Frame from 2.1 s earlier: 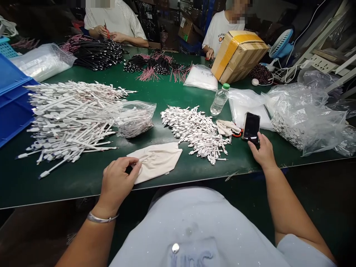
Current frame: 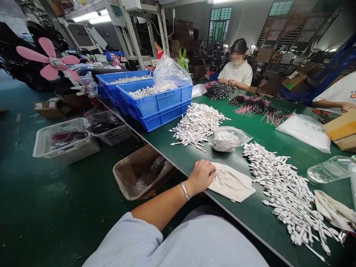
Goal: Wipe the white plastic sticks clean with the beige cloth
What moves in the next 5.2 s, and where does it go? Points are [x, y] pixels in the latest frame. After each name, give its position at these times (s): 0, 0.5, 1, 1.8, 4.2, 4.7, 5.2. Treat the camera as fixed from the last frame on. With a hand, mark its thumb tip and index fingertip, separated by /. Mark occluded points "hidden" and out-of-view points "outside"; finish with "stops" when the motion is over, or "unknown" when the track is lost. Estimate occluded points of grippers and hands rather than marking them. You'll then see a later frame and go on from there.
beige cloth: [230, 182] [230, 182] [230, 182] [228, 183] [223, 181] [224, 182] [227, 182]
white plastic stick: hidden [247, 184] [239, 177] [229, 169] [225, 173] [226, 173] [230, 170]
left hand: [216, 174]/[215, 174] [243, 181]/[241, 182] [238, 173]/[233, 180] [227, 170]/[225, 166] unknown

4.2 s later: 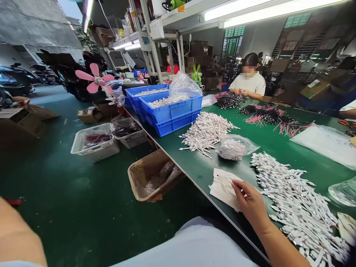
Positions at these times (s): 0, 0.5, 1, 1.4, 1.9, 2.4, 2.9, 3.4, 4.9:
beige cloth: [226, 188] [227, 190] [231, 188] [234, 186] [244, 181] stops
white plastic stick: [228, 179] [230, 180] [234, 178] [233, 176] [235, 177] [236, 154] [233, 128] hidden hidden
white plastic stick: hidden hidden hidden hidden hidden hidden hidden [279, 190] [253, 194]
right hand: [235, 185]/[232, 183] [236, 184]/[234, 183] [240, 182]/[237, 181] [242, 182]/[238, 181] [244, 180]/[242, 189] [249, 177]/[248, 189] [242, 181]/[242, 193] [275, 182]/[271, 188] [263, 200]/[261, 196]

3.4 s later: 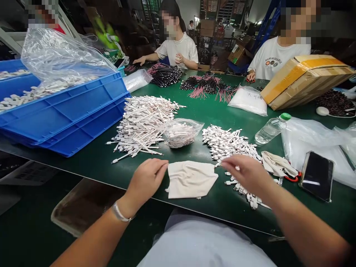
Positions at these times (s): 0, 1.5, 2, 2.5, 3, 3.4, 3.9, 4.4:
white plastic stick: [225, 165] [206, 181] [206, 184] [186, 184] [184, 185] [194, 174] [212, 184] [210, 187]
left hand: [168, 166]/[170, 164] [201, 186]/[202, 179] [200, 181]/[199, 192] [191, 168]/[190, 175] [192, 174]/[191, 178] [208, 178]/[205, 166] [211, 188]/[210, 183] [205, 181]/[203, 189]
right hand: [221, 160]/[220, 165] [214, 185]/[213, 179] [214, 186]/[217, 196] [235, 143]/[238, 143] [229, 128]/[231, 131] [230, 152]/[222, 151] [226, 185]/[221, 182] [219, 192]/[220, 198]

